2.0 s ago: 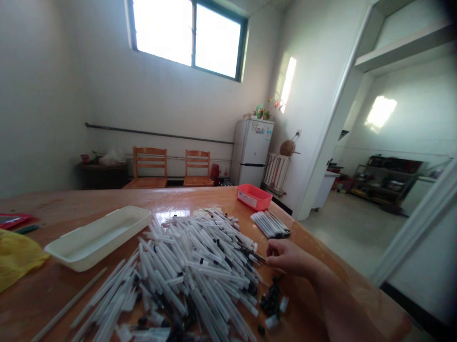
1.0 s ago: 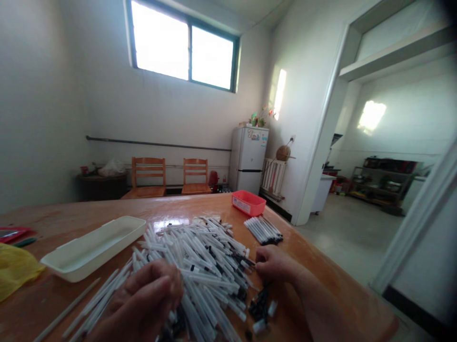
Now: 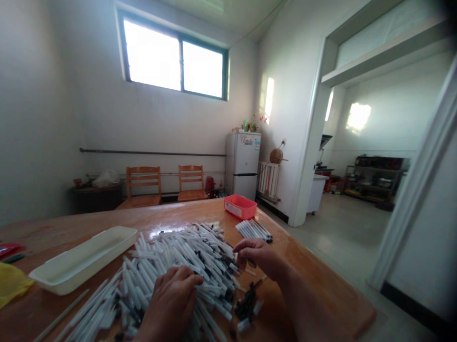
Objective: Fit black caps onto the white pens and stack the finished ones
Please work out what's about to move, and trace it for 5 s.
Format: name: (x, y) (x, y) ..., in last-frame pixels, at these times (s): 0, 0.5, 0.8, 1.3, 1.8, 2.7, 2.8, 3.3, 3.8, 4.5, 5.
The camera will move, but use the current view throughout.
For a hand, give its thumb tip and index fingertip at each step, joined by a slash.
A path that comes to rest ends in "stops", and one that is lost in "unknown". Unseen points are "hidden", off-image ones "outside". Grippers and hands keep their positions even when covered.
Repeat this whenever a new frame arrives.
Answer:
white pen barrel: hidden (201, 274) (206, 271) (209, 274) (215, 280) (204, 284) (202, 284) (199, 280) (199, 280) (216, 282) (216, 279)
thin ink refill: (238, 255) (240, 244) (236, 246) (234, 246) (231, 255) hidden hidden hidden hidden hidden hidden
small black pen tip: hidden hidden hidden hidden hidden hidden hidden hidden (248, 286) (228, 262) (228, 266)
left hand: (192, 291)/(204, 286) (196, 279)/(199, 277) (201, 279)/(203, 279) (206, 280)/(207, 283) (212, 288)/(214, 287) (208, 282)/(212, 273) (205, 280)/(208, 270) (202, 278)/(206, 271) (202, 281)/(205, 271) (211, 296)/(217, 290) (212, 296)/(218, 291)
right hand: (241, 255)/(235, 254) (246, 238)/(243, 235) (248, 235)/(244, 230) (247, 236)/(243, 232) (239, 240)/(239, 223) (236, 250)/(229, 253) (242, 255)/(241, 258) (255, 284)/(255, 282) (254, 283)/(252, 282) (232, 267)/(233, 261) (231, 270)/(232, 265)

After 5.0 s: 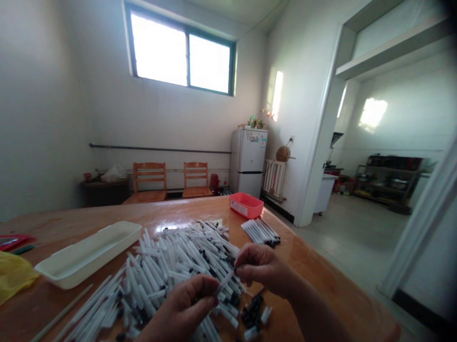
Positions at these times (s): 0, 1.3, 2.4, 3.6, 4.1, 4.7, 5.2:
left hand: (218, 301)/(224, 296) (218, 301)/(221, 298) (218, 295)/(221, 294) (219, 288)/(221, 301) (220, 292)/(221, 305) (221, 291)/(222, 307) (217, 291)/(219, 293)
right hand: (239, 275)/(239, 268) (229, 270)/(238, 277) (230, 267)/(236, 276) (231, 258)/(234, 273) (229, 266)/(232, 274) (230, 263)/(236, 279) (228, 262)/(241, 277)

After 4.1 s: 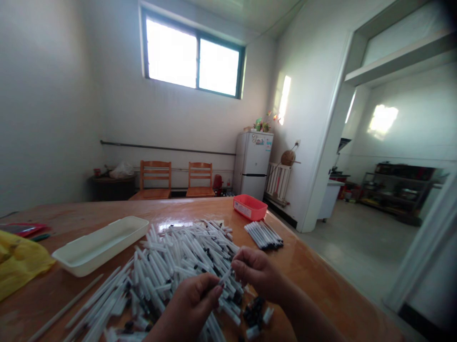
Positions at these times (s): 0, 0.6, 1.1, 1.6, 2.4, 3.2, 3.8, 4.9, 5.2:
white pen barrel: (224, 278) (224, 281) (224, 277) (189, 270) (182, 267) (177, 263) (177, 265) (191, 272) (192, 273)
pen cap: hidden hidden hidden hidden (277, 329) (277, 316) (213, 291) (210, 280) (211, 280)
left hand: (225, 288)/(226, 301) (226, 287)/(226, 303) (222, 287)/(224, 290) (204, 265)/(205, 260) (193, 261)/(192, 258) (186, 261)/(182, 258) (184, 258)/(181, 257) (195, 264)/(188, 264) (197, 266)/(189, 266)
right hand: (235, 264)/(237, 272) (236, 262)/(241, 278) (233, 260)/(246, 276) (252, 257)/(254, 263) (278, 334)/(280, 332) (277, 317)/(282, 329) (215, 298)/(213, 299) (215, 283)/(213, 289) (217, 286)/(215, 292)

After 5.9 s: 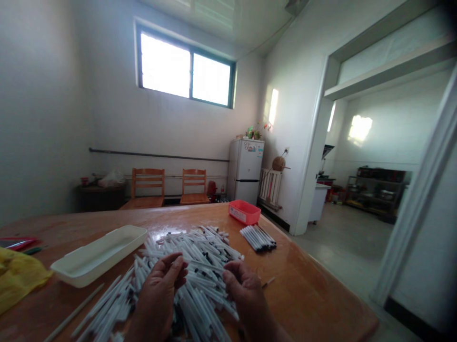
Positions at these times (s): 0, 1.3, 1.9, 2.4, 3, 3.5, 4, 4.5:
white pen barrel: (230, 276) (261, 230) (262, 231) (266, 234) (266, 234) (266, 234) hidden hidden
white pen barrel: hidden hidden hidden hidden (235, 255) (219, 264) (194, 263) (194, 265)
left hand: (186, 259)/(182, 256) (204, 266)/(204, 272) (200, 265)/(199, 269) (197, 263)/(194, 267) (200, 263)/(197, 268) (209, 266)/(207, 263) (198, 258)/(199, 261) (197, 259)/(198, 262)
right hand: (226, 272)/(225, 273) (265, 235)/(265, 238) (265, 232)/(263, 234) (244, 253)/(243, 253) (241, 255)/(241, 257) (231, 269)/(233, 270) (253, 267)/(251, 266) (260, 276)/(258, 278)

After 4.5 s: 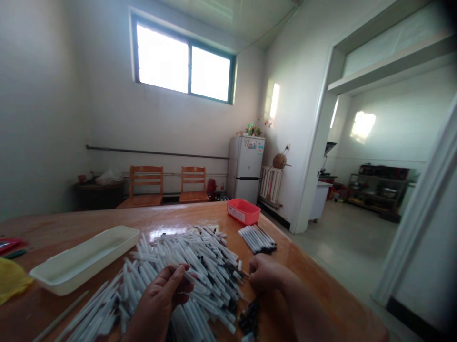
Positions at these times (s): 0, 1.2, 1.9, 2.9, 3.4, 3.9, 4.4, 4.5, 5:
white pen barrel: (184, 274) (200, 292) (212, 302) (215, 292) (208, 290) (199, 299) (195, 285) stops
thin ink refill: (248, 276) (241, 243) (240, 253) (226, 267) hidden hidden hidden hidden hidden
left hand: (187, 267)/(189, 269) (206, 283)/(213, 283) (216, 303)/(223, 306) (217, 300)/(224, 304) (213, 292)/(219, 291) (206, 282)/(212, 278) (198, 275)/(204, 268) stops
right hand: (258, 282)/(256, 284) (253, 250)/(248, 241) (253, 237)/(246, 235) (235, 254)/(227, 249) (239, 264)/(235, 264) (261, 281)/(255, 280) (259, 282)/(255, 280) (262, 290)/(257, 289) (262, 288)/(256, 287)

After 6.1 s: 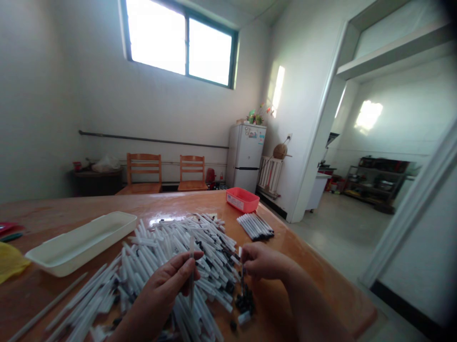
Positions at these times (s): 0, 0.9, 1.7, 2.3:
thin ink refill: (242, 269) (244, 273) (210, 232) (207, 235)
right hand: (251, 272)/(244, 269) (242, 267)/(241, 264) (210, 230)/(211, 226) (211, 238)/(210, 232)

